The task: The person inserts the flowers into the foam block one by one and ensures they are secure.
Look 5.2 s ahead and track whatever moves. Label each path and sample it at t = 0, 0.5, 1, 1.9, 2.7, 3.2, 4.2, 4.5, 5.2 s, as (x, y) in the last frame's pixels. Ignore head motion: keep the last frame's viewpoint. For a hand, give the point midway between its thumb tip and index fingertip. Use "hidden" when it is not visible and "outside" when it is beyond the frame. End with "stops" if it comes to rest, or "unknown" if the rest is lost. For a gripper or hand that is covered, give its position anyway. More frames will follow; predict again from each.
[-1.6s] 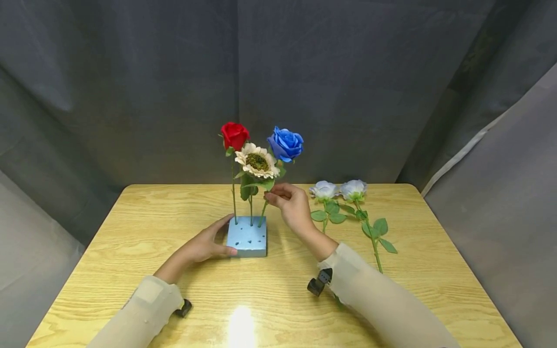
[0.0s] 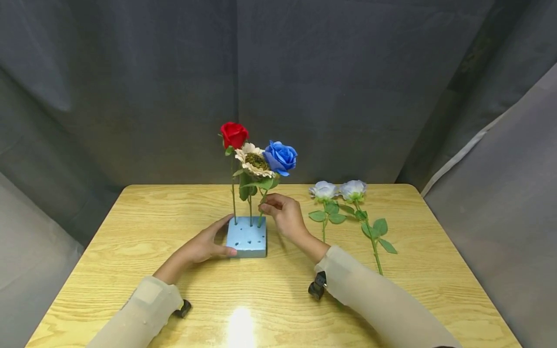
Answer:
white rose: (324, 190) (324, 190) (324, 190) (324, 190) (324, 190) (324, 190) (324, 191) (302, 192) (294, 194)
right hand: (269, 203) (270, 206) (276, 208) (302, 218) (326, 225) (332, 232) (331, 240) stops

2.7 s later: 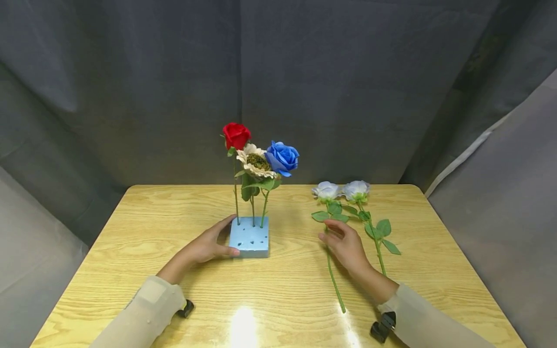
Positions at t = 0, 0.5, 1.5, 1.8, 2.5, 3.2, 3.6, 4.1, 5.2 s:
white rose: (327, 190) (327, 190) (327, 191) (304, 193) (297, 195) (307, 190) (320, 186) (326, 184) (335, 155)
right hand: (328, 226) (335, 232) (333, 240) (335, 241) (332, 243) (336, 239) (335, 236) (333, 232) (328, 223)

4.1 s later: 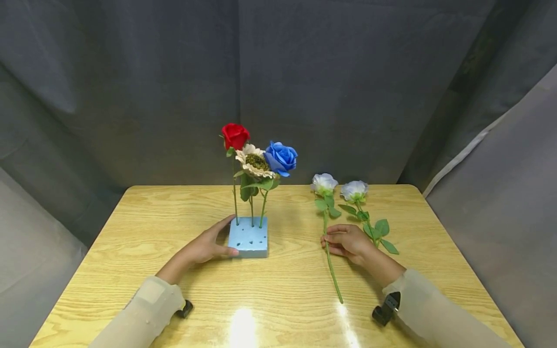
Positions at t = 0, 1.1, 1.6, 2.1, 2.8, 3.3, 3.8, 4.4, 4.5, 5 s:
white rose: (325, 184) (334, 156) (335, 141) (329, 132) (301, 125) (294, 128) (281, 137) (271, 146) (270, 148) (264, 148)
right hand: (332, 232) (326, 223) (321, 218) (309, 215) (277, 209) (261, 204) (250, 205) (247, 211) stops

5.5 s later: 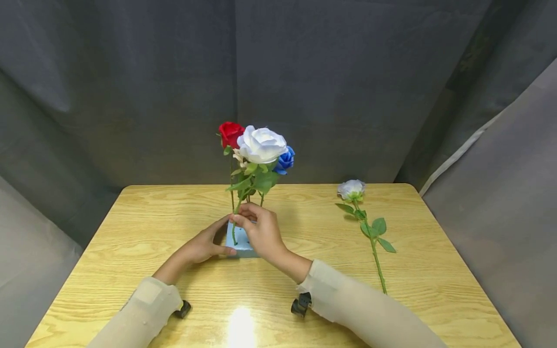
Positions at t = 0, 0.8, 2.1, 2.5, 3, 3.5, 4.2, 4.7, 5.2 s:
right hand: (242, 214) (244, 214) (270, 221) (284, 225) (309, 227) (333, 232) (367, 235) (378, 243) (376, 248)

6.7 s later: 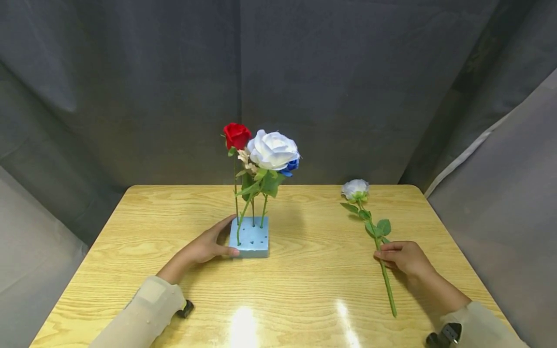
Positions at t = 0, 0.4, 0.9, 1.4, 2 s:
white rose: (355, 189) (350, 182) (340, 163) (330, 145) (319, 119)
right hand: (383, 249) (371, 244) (356, 239) (339, 229) (318, 214)

